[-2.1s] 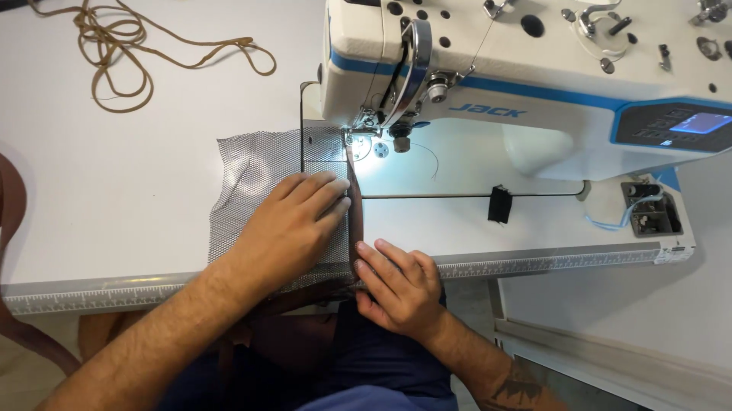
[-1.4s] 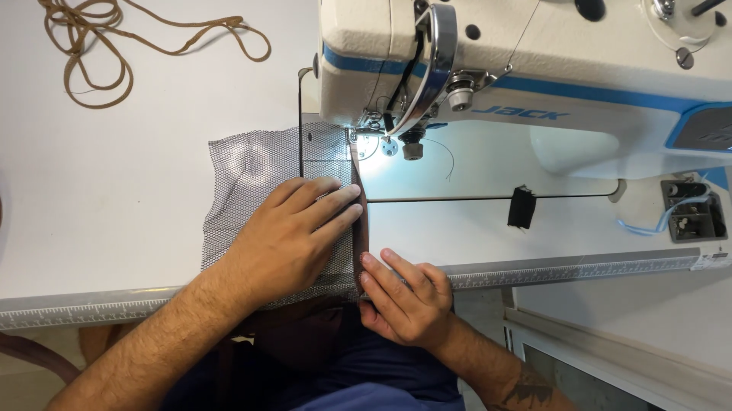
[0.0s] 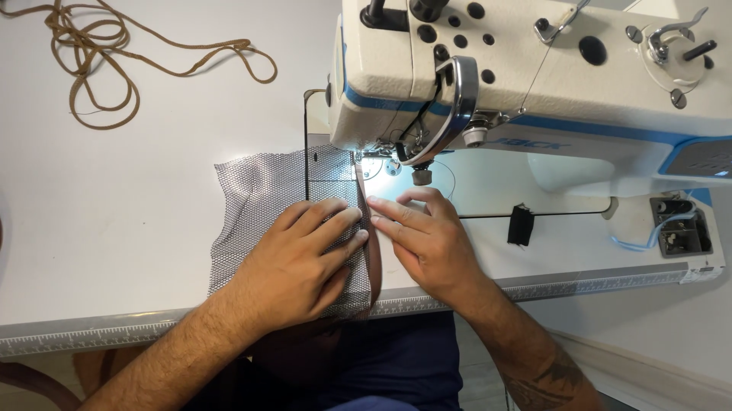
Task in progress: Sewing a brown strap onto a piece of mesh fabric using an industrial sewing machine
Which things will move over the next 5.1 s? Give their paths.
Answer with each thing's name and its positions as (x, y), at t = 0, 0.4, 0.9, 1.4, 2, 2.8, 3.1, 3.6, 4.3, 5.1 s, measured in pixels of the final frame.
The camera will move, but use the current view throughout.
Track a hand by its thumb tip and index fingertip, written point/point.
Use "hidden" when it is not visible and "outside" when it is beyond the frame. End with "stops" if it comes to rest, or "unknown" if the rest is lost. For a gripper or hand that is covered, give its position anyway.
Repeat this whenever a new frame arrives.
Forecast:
left hand: (348, 270)/(363, 232) (347, 273)/(361, 233) (348, 275)/(361, 233) (351, 274)/(358, 230) (350, 243)/(350, 208) (348, 236)/(350, 199) (346, 227)/(348, 191) (343, 220)/(349, 181) (342, 255)/(353, 222) (346, 262)/(360, 220)
right hand: (388, 228)/(371, 214) (384, 232)/(365, 218) (382, 232)/(363, 217) (384, 235)/(364, 214) (385, 236)/(359, 213) (383, 231)/(359, 204) (381, 224)/(356, 195) (382, 215)/(355, 186) (390, 286)/(374, 274) (395, 296)/(377, 279)

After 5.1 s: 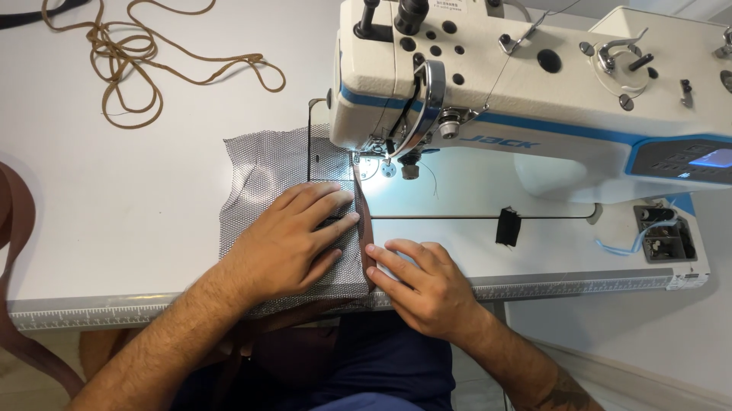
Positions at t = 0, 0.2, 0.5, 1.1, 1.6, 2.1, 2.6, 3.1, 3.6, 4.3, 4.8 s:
brown strap: (366, 234) (367, 233) (367, 232) (367, 232) (368, 233) (369, 231) (369, 234) (369, 234) (369, 246) stops
left hand: (342, 252)/(356, 213) (342, 254)/(353, 220) (349, 254)/(339, 257) (354, 263)/(356, 247) (364, 285)/(357, 233) (366, 292)/(357, 237) (363, 292)/(360, 234) (364, 300)/(358, 237) (363, 307)/(356, 237) stops
right hand: (387, 284)/(370, 268) (386, 283)/(370, 266) (386, 282)/(373, 266) (386, 284)/(372, 268) (386, 284)/(376, 271) (386, 284)/(374, 270) (385, 286)/(375, 273) (385, 286)/(375, 273) (387, 227)/(368, 213) (380, 232)/(361, 212) (377, 231)/(360, 209)

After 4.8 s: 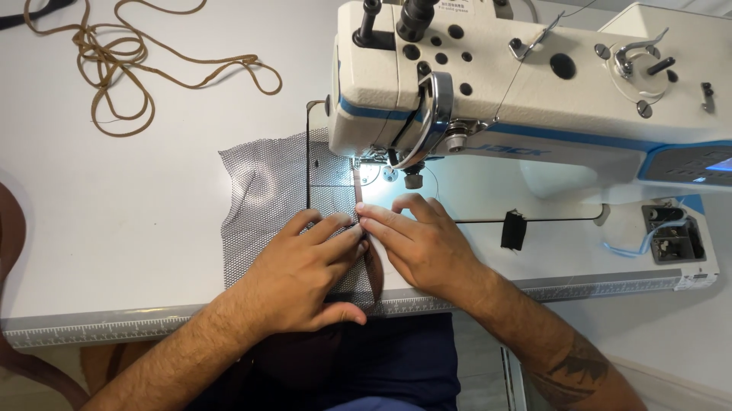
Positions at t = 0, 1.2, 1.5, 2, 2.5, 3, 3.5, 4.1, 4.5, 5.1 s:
brown strap: (372, 258) (374, 236) (373, 238) (367, 236) (366, 242) (367, 240) (367, 239) (368, 244) stops
left hand: (368, 322)/(356, 245) (362, 288)/(357, 212) (359, 284)/(358, 210) (348, 292)/(352, 263) (355, 286)/(351, 253) (364, 281)/(355, 240) (369, 292)/(354, 238) (367, 302)/(351, 240) (368, 310)/(348, 242) (370, 311)/(349, 243)
right hand: (378, 239)/(361, 217) (380, 213)/(356, 188) (391, 231)/(375, 221) (392, 287)/(371, 269) (386, 294)/(366, 272) (387, 293)/(372, 275) (386, 289)/(371, 273) (394, 242)/(380, 226) (381, 232)/(361, 217) (386, 229)/(365, 212)

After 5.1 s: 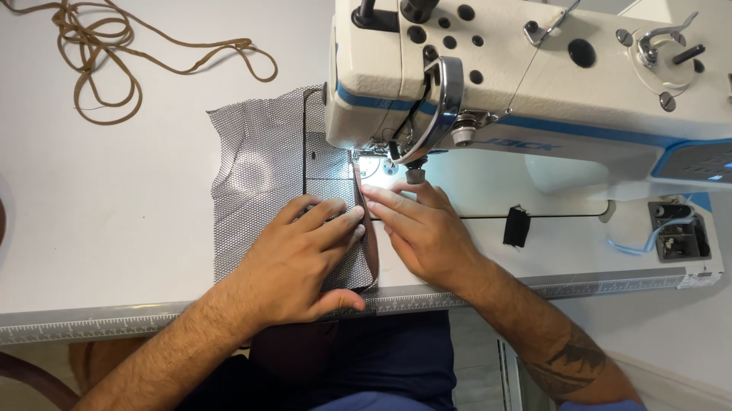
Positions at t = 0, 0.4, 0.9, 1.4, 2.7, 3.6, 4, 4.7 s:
brown strap: (369, 240) (371, 243) (370, 239) (371, 231) (372, 236) (365, 232) (363, 224) (349, 236)
left hand: (370, 309)/(348, 238) (369, 309)/(347, 238) (370, 301)/(348, 235) (368, 286)/(350, 219) (367, 293)/(358, 208) (357, 274)/(345, 204) (352, 271)/(353, 190) (323, 303)/(318, 248)
right hand: (387, 223)/(365, 206) (389, 223)/(360, 204) (392, 219)/(359, 199) (388, 208)/(357, 186) (385, 217)/(360, 201) (382, 210)/(356, 188) (386, 211)/(366, 198) (362, 268)/(350, 248)

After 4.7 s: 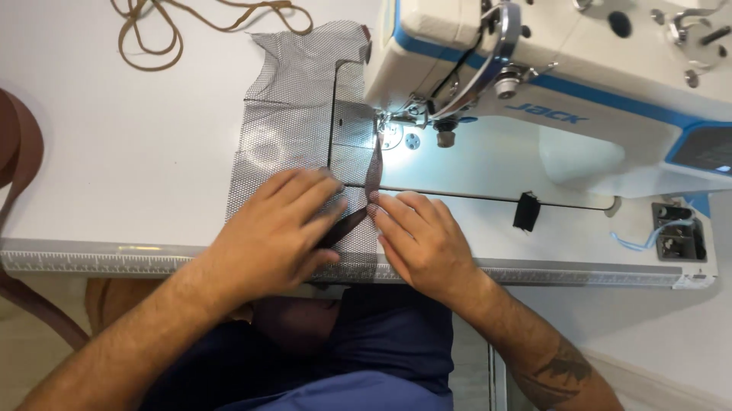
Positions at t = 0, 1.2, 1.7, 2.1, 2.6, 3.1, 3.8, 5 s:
black mesh fabric: (300, 154) (300, 161) (314, 149) (312, 145) (308, 146) (310, 142) (308, 159) (303, 153)
brown strap: (372, 196) (374, 228) (381, 221) (383, 217) (385, 211) (386, 212) (386, 216) (382, 211)
left hand: (340, 259)/(340, 205) (322, 224)/(324, 197) (365, 209)/(378, 184) (369, 214)/(381, 188) (372, 222)/(380, 187) (377, 226)/(377, 183) (368, 171)/(381, 94) (357, 161)/(388, 83)
right hand: (381, 228)/(372, 207) (365, 301)/(356, 288) (384, 311)/(377, 298) (390, 309)/(384, 296) (399, 193)/(385, 173) (397, 194)/(381, 170) (398, 199)/(380, 173) (395, 185)/(378, 161)

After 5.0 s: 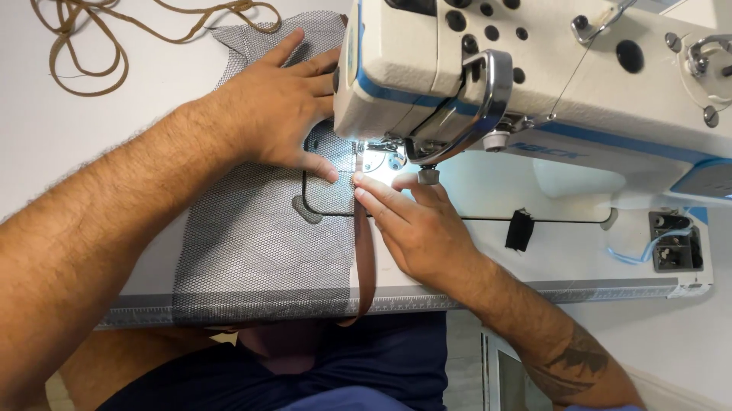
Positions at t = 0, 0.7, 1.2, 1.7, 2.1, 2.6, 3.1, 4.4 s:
black mesh fabric: (274, 183) (272, 177) (277, 169) (277, 170) (279, 168) (280, 167) (276, 174) (277, 175)
left hand: (337, 186)/(368, 98) (343, 175)/(358, 80) (335, 244)/(320, 249) (352, 255)/(354, 233) (356, 268)/(347, 245) (353, 274)/(345, 246) (352, 172)/(347, 128) (363, 226)/(346, 134)
right hand: (378, 216)/(358, 191) (379, 210)/(360, 184) (368, 322)/(361, 297) (364, 336)/(361, 314) (383, 227)/(366, 209) (378, 233)/(356, 210) stops

